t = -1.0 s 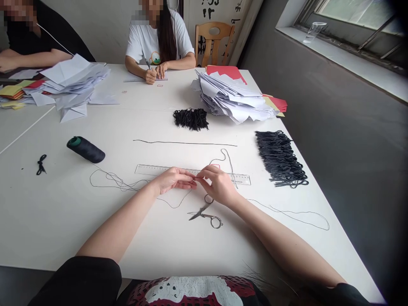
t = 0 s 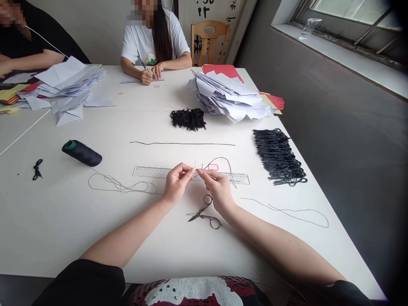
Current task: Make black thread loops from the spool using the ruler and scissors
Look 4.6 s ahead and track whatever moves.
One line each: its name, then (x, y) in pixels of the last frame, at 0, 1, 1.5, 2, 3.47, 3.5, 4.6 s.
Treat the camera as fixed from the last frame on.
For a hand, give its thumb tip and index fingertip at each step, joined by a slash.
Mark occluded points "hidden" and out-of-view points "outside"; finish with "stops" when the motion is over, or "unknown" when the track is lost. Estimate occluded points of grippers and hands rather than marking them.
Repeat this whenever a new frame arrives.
left hand: (195, 169)/(192, 176) (199, 175)/(198, 180) (198, 175)/(198, 179) (199, 175)/(200, 178) (198, 175)/(200, 177) (198, 175)/(199, 177) (199, 175)/(197, 182)

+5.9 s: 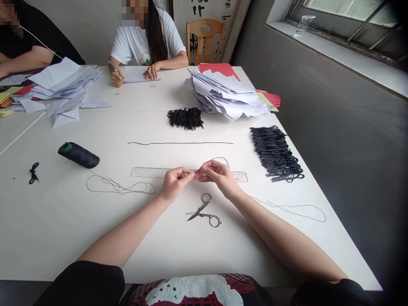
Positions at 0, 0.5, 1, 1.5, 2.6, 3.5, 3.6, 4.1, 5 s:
thick black cord length: (221, 157) (221, 157) (221, 157) (221, 158) (221, 157) (221, 158) (221, 158) (221, 158) (216, 169)
thin black spool thread: (119, 187) (119, 187) (118, 187) (118, 187) (118, 187) (118, 187) (118, 187) (119, 187) (134, 186)
right hand: (201, 165)/(201, 170) (202, 165)/(202, 170) (199, 168)/(201, 173) (199, 168)/(202, 174) (196, 170)/(195, 174) (197, 169)/(196, 173) (197, 170)/(196, 173) (199, 168)/(202, 175) (226, 154)/(225, 150)

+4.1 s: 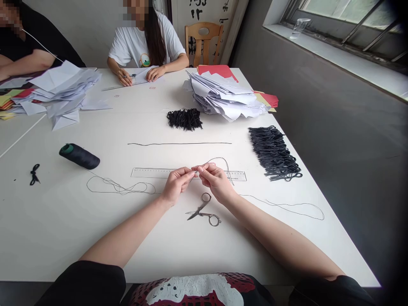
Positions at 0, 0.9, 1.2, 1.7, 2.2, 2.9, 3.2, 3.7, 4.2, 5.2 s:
small metal scissors: (204, 212) (204, 212) (204, 212) (204, 212) (204, 212) (204, 212) (204, 212) (204, 212) (204, 212) (212, 203)
thick black cord length: (219, 157) (215, 168) (223, 159) (204, 163) (217, 158) (211, 177) (215, 164) (222, 157) (220, 163) (218, 163)
thin black spool thread: (120, 187) (134, 186) (134, 186) (135, 186) (135, 186) (135, 186) (134, 185) stops
left hand: (195, 172)/(194, 178) (192, 168)/(187, 175) (193, 169)/(188, 177) (196, 171)/(191, 180) (204, 185)/(203, 189) (214, 182)/(216, 178) (211, 180)/(210, 183) (206, 183)/(204, 188) (204, 181)/(201, 185) (205, 183)/(202, 188)
right hand: (198, 167)/(201, 174) (225, 154)/(224, 150) (196, 171)/(193, 165) (209, 157)/(211, 162) (222, 146)/(225, 151) (213, 173)/(213, 180) (219, 160)/(221, 165) (229, 148)/(232, 153) (232, 169)/(227, 167) (209, 215)/(225, 211)

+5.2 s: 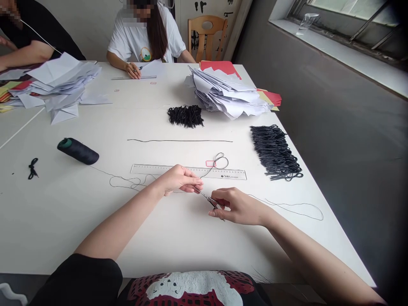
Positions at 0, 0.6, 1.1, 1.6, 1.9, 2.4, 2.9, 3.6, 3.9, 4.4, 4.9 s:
small metal scissors: (212, 201) (211, 201) (211, 205) (210, 211) stops
thick black cord length: (219, 161) (219, 161) (220, 161) (221, 161) (221, 160) (217, 159) (217, 159) (218, 161) (218, 162) (205, 176) (220, 161)
left hand: (205, 181)/(202, 186) (206, 182)/(203, 186) (202, 178)/(199, 182) (202, 184)/(199, 188) (199, 185)/(196, 189) (200, 163)/(202, 169) (195, 152)/(202, 166) (193, 152)/(194, 168) (195, 156)/(195, 172) (195, 166)/(199, 173) (195, 156)/(196, 163)
right hand: (209, 214)/(224, 210) (209, 210)/(223, 209) (221, 209)/(213, 206) (204, 191)/(198, 191) (199, 191)/(199, 193) (207, 170)/(209, 177) (206, 168)/(205, 174) (194, 182)/(193, 185) (192, 184)/(188, 185) (205, 168)/(203, 172) (196, 180)/(199, 184)

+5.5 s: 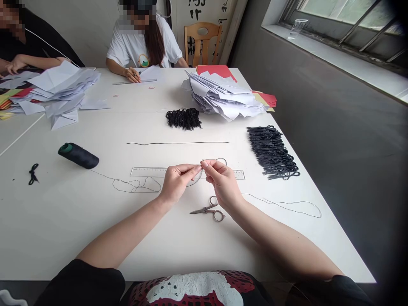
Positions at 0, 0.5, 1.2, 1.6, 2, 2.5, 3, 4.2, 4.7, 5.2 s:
thick black cord length: (217, 160) (217, 160) (206, 165) (218, 156) (208, 172) (201, 173) (205, 170) (225, 152) (231, 149) (233, 151)
thin black spool thread: (135, 184) (136, 184) (138, 184) (146, 182) (147, 182) (147, 182) (147, 183) (140, 181) (137, 180) (137, 178)
left hand: (201, 166)/(203, 173) (202, 166)/(202, 174) (200, 167)/(195, 176) (197, 167)/(194, 175) (197, 167)/(194, 176) (201, 170)/(196, 178) (207, 184)/(205, 172) (202, 180)/(200, 186) (202, 185)/(199, 188) (200, 184)/(198, 187)
right hand: (202, 163)/(202, 167) (201, 164)/(201, 167) (217, 149)/(219, 156) (251, 134)/(251, 139) (218, 153)/(216, 150) (206, 166)/(205, 170) (218, 165)/(212, 168) (237, 142)/(234, 145) (245, 139)/(243, 141) (252, 138)/(249, 139)

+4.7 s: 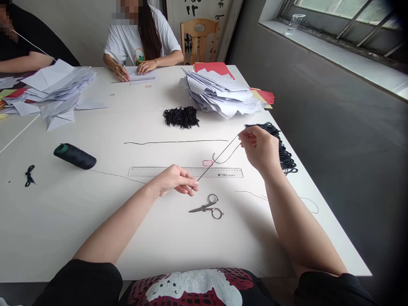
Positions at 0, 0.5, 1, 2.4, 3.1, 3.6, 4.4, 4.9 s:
small metal scissors: (207, 207) (207, 207) (207, 207) (202, 194) (206, 200) (203, 208) (202, 211) (202, 211)
thick black cord length: (228, 146) (230, 148) (211, 165) (218, 162) (219, 161) (217, 160) (184, 167) (188, 163)
thin black spool thread: (134, 179) (133, 177) (133, 178) (130, 178) (133, 178) (155, 184) stops
left hand: (200, 183)/(196, 186) (198, 182)/(195, 185) (195, 177)/(191, 179) (194, 176)/(192, 180) (194, 176)/(189, 180) (190, 172)/(185, 172) (147, 159)/(145, 165) (129, 168)/(130, 168)
right hand: (242, 137)/(240, 138) (249, 135)/(246, 136) (228, 161)/(224, 162) (192, 204)/(210, 202) (206, 208)/(204, 203) (208, 214)/(204, 212) (220, 170)/(224, 181) (245, 160)/(247, 164)

